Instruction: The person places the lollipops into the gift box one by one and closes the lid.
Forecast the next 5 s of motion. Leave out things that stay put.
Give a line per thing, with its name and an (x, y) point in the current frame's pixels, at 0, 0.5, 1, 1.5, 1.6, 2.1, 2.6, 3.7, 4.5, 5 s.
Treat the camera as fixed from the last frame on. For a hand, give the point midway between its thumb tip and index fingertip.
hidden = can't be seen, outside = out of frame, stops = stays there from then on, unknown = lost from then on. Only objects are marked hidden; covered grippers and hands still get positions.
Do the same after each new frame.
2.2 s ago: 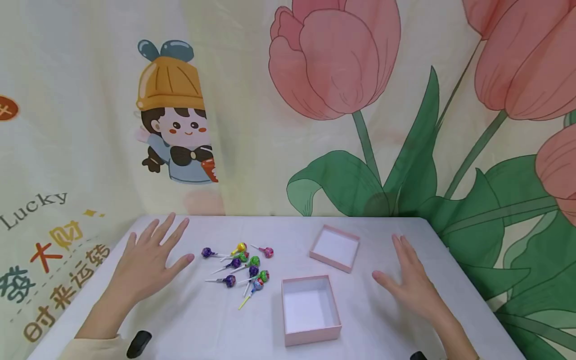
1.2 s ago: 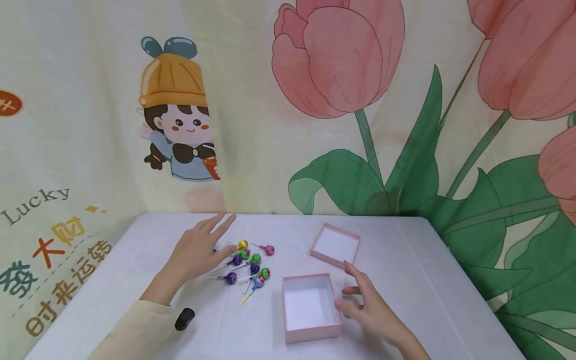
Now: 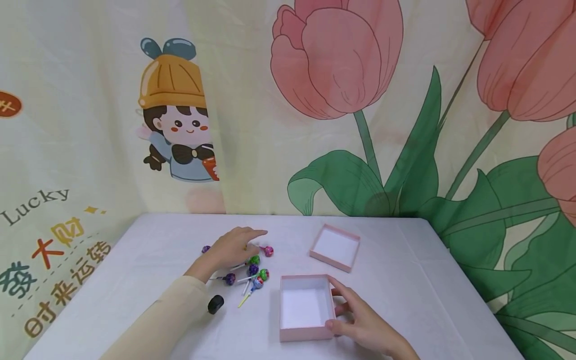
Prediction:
pink lollipop: (267, 251) (267, 251) (269, 250) (270, 250) (271, 250) (275, 241) (286, 243) (315, 270) (316, 278) (317, 283)
left hand: (250, 240) (255, 247) (258, 248) (260, 249) (260, 248) (263, 241) (274, 244) (301, 269) (303, 276) (305, 280)

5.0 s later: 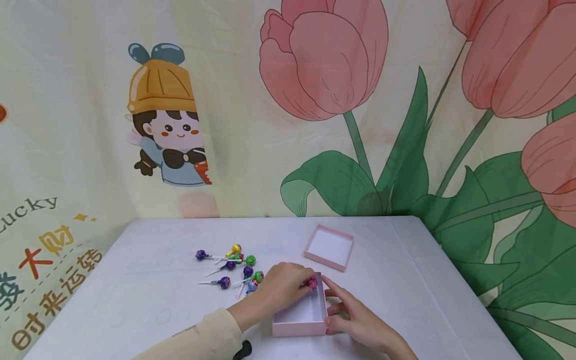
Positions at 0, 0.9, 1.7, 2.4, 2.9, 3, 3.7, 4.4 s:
left hand: (299, 281) (298, 286) (294, 276) (246, 230) (228, 234) (227, 236) (226, 245) (230, 241)

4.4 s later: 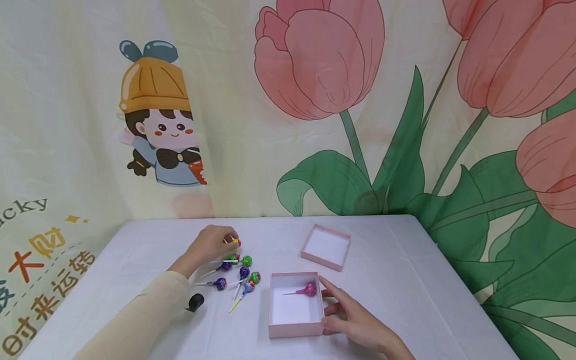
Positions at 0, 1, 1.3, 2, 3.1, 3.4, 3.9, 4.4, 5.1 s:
pink gift box base: (296, 305) (296, 305) (296, 305) (296, 307) (299, 315) (299, 317) (298, 318) (298, 319) (297, 311)
yellow lollipop: (236, 242) (272, 244) (286, 253) (304, 276) (310, 291) (311, 293) (312, 294) (311, 298) (309, 302)
left hand: (225, 241) (262, 246) (275, 255) (291, 277) (297, 290) (299, 291) (299, 292) (300, 296) (288, 277)

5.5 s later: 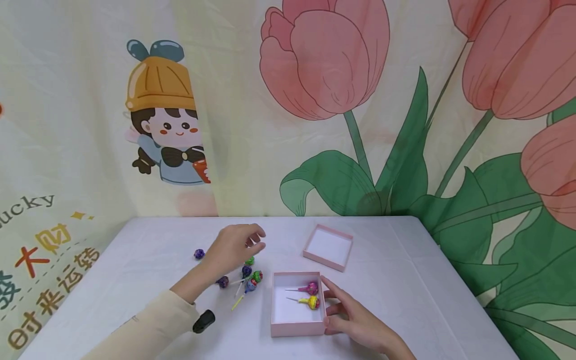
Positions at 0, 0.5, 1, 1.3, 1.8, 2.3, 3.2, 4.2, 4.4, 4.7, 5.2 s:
pink gift box base: (298, 305) (298, 305) (298, 305) (298, 305) (298, 304) (299, 304) (298, 305) (298, 308) (298, 311) (298, 314) (299, 321)
green and red lollipop: (236, 257) (236, 257) (236, 257) (236, 257) (237, 256) (237, 256) (261, 246) (302, 277) (305, 284) (308, 291) (312, 303)
left hand: (251, 242) (226, 240) (228, 248) (229, 254) (228, 256) (227, 255) (251, 248) (292, 278) (295, 283) (296, 291) (300, 302)

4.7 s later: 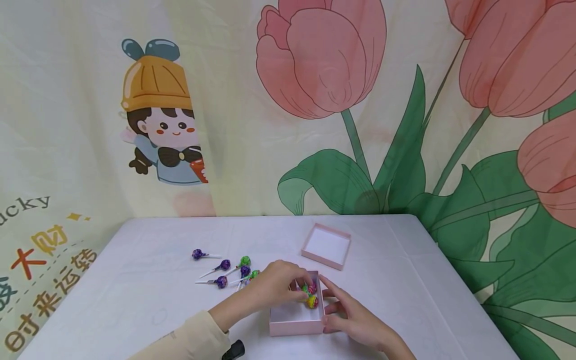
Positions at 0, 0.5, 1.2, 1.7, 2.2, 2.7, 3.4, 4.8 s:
green and red lollipop: (306, 290) (310, 302) (312, 306) stops
left hand: (294, 290) (298, 302) (300, 304) (301, 304) (294, 293) (261, 258) (234, 251) (236, 257)

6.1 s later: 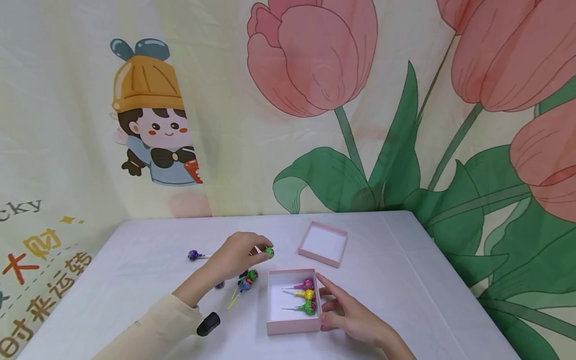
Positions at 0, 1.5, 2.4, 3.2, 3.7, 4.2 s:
pink gift box base: (292, 302) (293, 312) (294, 321) (294, 323) (294, 324) (292, 305)
green lollipop: (268, 252) (302, 290) (310, 305) (310, 313) stops
left hand: (258, 252) (290, 289) (298, 304) (298, 312) (297, 312) (284, 280)

